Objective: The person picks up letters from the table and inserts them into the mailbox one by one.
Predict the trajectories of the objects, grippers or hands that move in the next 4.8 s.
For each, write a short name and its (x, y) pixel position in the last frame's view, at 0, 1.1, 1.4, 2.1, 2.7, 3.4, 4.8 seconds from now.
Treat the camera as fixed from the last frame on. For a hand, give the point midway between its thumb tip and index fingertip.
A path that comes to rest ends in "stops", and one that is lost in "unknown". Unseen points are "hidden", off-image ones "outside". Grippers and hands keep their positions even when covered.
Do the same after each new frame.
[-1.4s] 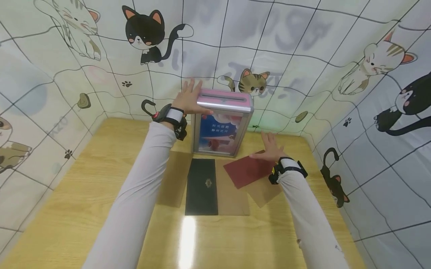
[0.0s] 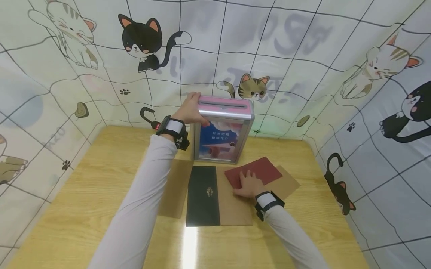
dark red envelope: (255, 173) (258, 172) (262, 170) (273, 163) (277, 170) (258, 179) (239, 168)
right hand: (240, 181) (244, 187) (253, 184) (284, 171) (300, 172) (285, 180) (267, 167)

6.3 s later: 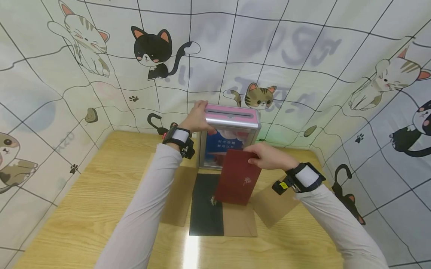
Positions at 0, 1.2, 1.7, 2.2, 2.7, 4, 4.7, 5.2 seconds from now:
dark red envelope: (238, 177) (248, 129) (250, 105) (248, 82) (241, 81) (234, 108) hidden hidden
right hand: (247, 161) (265, 112) (266, 88) (265, 63) (257, 61) (240, 98) (234, 107) (242, 114)

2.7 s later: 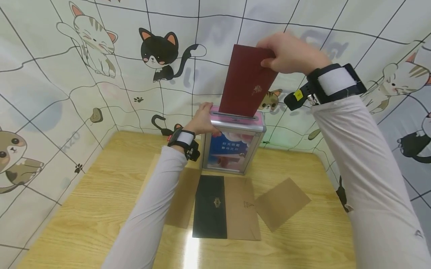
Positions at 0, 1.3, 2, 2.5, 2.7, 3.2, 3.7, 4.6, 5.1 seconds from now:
dark red envelope: (247, 81) (239, 109) hidden hidden hidden hidden hidden hidden hidden
left hand: (220, 118) (218, 119) (218, 119) (219, 119) (219, 119) (219, 119) (219, 119) (217, 115) (185, 124)
right hand: (264, 62) (245, 99) (239, 109) (246, 116) (248, 118) (248, 123) stops

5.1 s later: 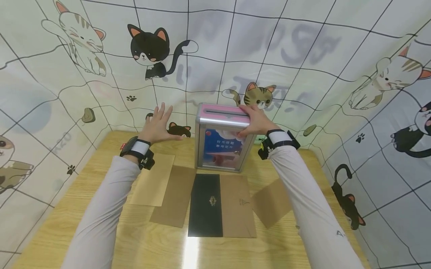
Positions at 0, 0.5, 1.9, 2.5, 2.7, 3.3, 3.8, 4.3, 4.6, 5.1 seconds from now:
left hand: (179, 122) (163, 143) (157, 171) (159, 174) (159, 174) (155, 175) (153, 174) (152, 177) (149, 176) (140, 171)

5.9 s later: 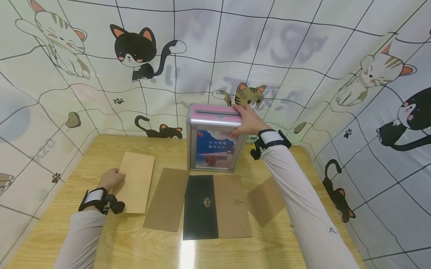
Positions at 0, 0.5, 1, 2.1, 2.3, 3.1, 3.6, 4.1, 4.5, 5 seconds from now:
light yellow envelope: (133, 182) (145, 180) (156, 191) (203, 187) (206, 179) (212, 149) (209, 124) (212, 103) (215, 90) (215, 78)
left hand: (124, 176) (138, 174) (150, 183) (190, 183) (192, 176) (196, 148) (197, 123) (201, 101) (203, 88) (204, 77)

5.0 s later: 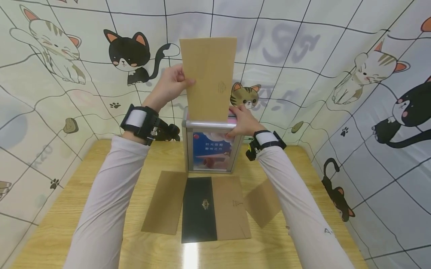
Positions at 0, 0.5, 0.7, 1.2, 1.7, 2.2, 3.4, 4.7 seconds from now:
light yellow envelope: (208, 80) (213, 79) (214, 79) (215, 77) (215, 92) (215, 107) hidden hidden
left hand: (196, 79) (201, 79) (202, 78) (203, 76) (204, 91) (204, 106) (203, 103) (176, 146)

